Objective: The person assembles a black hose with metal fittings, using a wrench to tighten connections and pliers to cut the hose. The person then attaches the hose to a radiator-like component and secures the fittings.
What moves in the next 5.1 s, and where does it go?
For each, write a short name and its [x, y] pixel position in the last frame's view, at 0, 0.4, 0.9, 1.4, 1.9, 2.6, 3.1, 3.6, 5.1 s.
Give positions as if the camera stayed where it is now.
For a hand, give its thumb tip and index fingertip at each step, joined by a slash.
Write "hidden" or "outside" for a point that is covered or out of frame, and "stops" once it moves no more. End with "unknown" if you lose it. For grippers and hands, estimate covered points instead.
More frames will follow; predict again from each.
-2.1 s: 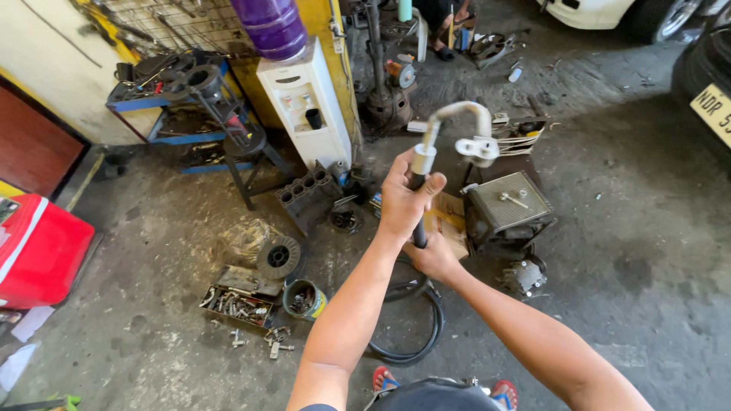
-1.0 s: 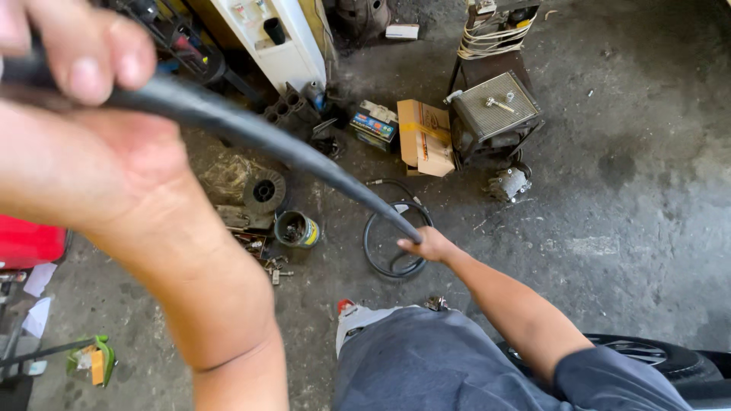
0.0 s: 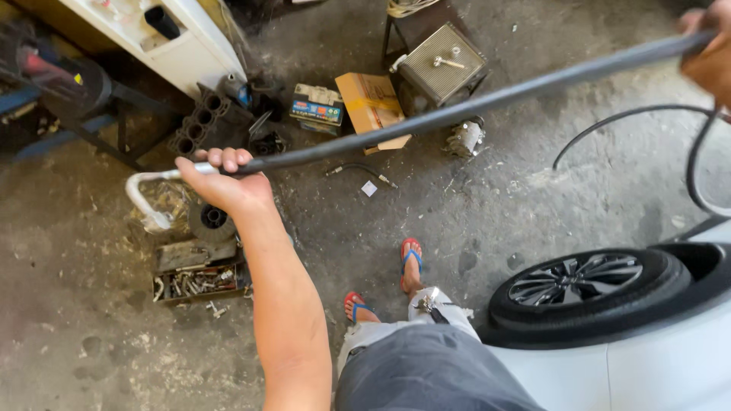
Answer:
long black hose with hooked metal fitting: [480, 105] [418, 191] [388, 192] [408, 208] [409, 207] [401, 206] [382, 210] stops
short black hose with crimped ends: [363, 168] [363, 168] [363, 168] [363, 168] [363, 168] [353, 174] [365, 202] stops
left hand: [179, 162]/[207, 160] [290, 182]/[302, 183] [302, 202]/[314, 199] [353, 207]/[352, 215] [331, 195]/[330, 194] [325, 210]/[321, 208] [329, 215]/[324, 209] [354, 212]/[349, 199] [361, 208]/[347, 202]
right hand: [650, 63]/[658, 43] [471, 208]/[473, 199] [395, 199]/[407, 191] [421, 209]/[430, 205] [421, 209]/[429, 205] [373, 185]/[374, 176] [384, 205]/[389, 201] [383, 205]/[389, 201] [376, 207]/[381, 205]

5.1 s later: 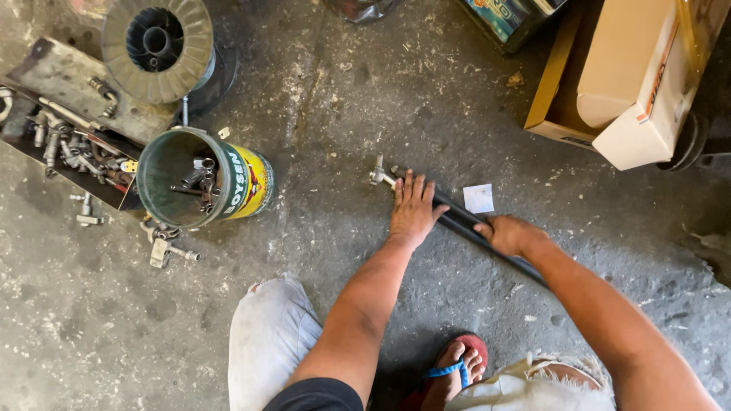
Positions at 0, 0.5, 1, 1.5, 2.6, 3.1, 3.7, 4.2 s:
long black hose with hooked metal fitting: [477, 240] [467, 236] [469, 236] [467, 234] [466, 232] [465, 232] [463, 232] [564, 288]
right hand: [474, 227]/[482, 225] [473, 232]/[487, 226] [473, 229]/[485, 222] [472, 229]/[484, 223] [470, 223]/[483, 221] [469, 224]/[483, 224] [469, 225]/[481, 224] [489, 284]/[505, 266]

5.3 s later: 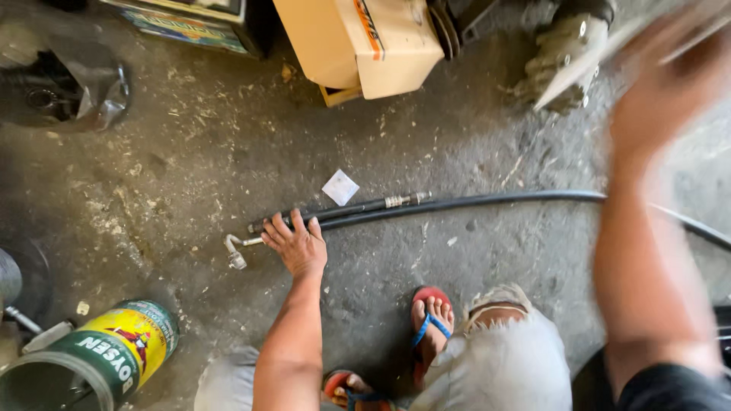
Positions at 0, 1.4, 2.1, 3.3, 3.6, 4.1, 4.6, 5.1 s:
long black hose with hooked metal fitting: [463, 201] [484, 200] stops
metal elbow fitting: [691, 41] [430, 203] stops
right hand: [573, 91]/[606, 73] [431, 200]/[447, 193] [430, 201]/[444, 191] [429, 203]/[438, 194] [429, 202]/[439, 193] [429, 202]/[439, 194] [423, 204]/[439, 194] [423, 204]/[442, 197]

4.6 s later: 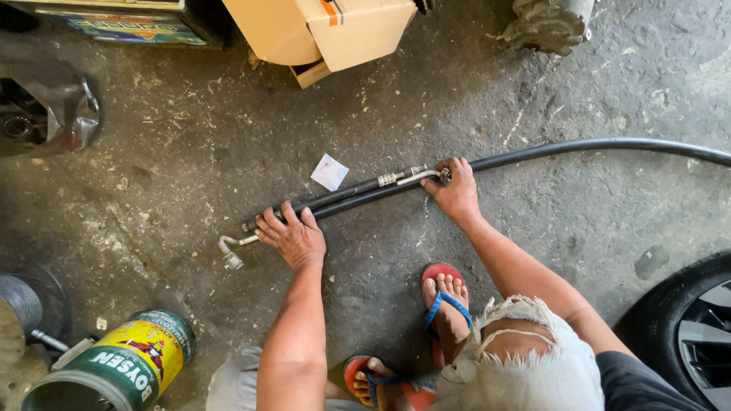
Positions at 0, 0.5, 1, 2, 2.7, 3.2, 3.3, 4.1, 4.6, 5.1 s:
short black hose with crimped ends: [340, 194] [340, 195] [341, 194] [340, 196] [341, 195] [341, 196] [340, 197] [340, 195] [319, 152] [319, 152]
left hand: [305, 201]/[282, 194] [306, 201]/[281, 194] [307, 201]/[282, 194] [306, 201]/[281, 194] [307, 200]/[281, 193] [307, 200]/[280, 193] [307, 200]/[280, 193] [302, 196]/[273, 186] [414, 180]/[396, 174] [415, 184]/[394, 176]
right hand: [418, 177]/[435, 163] [419, 176]/[438, 165] [416, 179]/[439, 166] [418, 180]/[442, 166] [417, 175]/[424, 161] stops

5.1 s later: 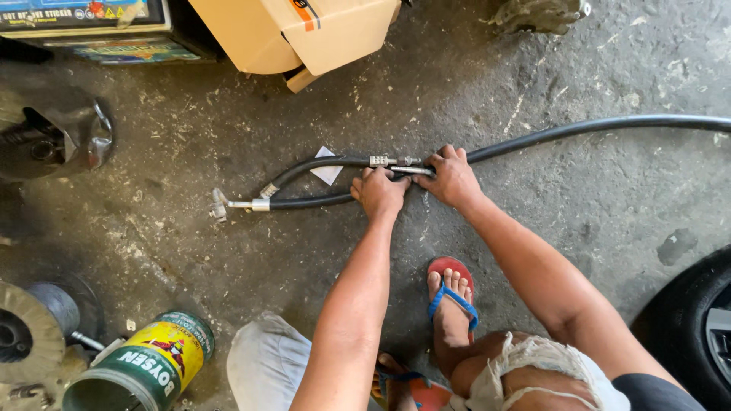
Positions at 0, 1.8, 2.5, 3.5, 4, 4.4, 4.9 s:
long black hose with hooked metal fitting: [485, 153] outside outside hidden hidden hidden hidden
left hand: [413, 176]/[392, 170] outside/[340, 10] unknown
right hand: [406, 175]/[418, 156] outside outside unknown

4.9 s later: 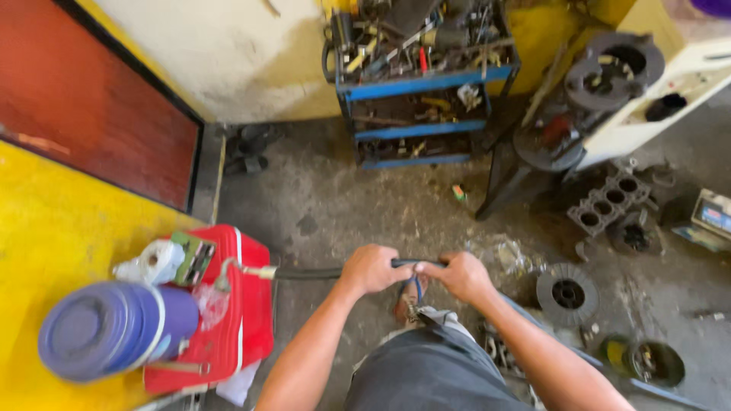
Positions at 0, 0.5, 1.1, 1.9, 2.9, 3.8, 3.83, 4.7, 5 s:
long black hose with hooked metal fitting: [416, 263] [377, 131] [365, 44] [377, 60] [364, 89] [375, 81] [376, 82] [391, 88] [411, 84]
black fabric pouch: [408, 15] [408, 15] [408, 15] [412, 40] [532, 56] outside outside [374, 32] [374, 32]
left hand: [416, 271]/[393, 268] [375, 134]/[357, 140] [363, 41]/[347, 50] [363, 59]/[344, 67] [351, 90]/[336, 96] [365, 83]/[346, 90] [365, 84]/[345, 91] [376, 88]/[357, 92] [394, 83]/[374, 86]
right hand: [420, 268]/[445, 275] [381, 136]/[411, 146] [367, 45]/[393, 61] [419, 31]/[422, 42] [554, 51]/[550, 48] outside outside [470, 96]/[464, 109] [481, 78]/[477, 91]

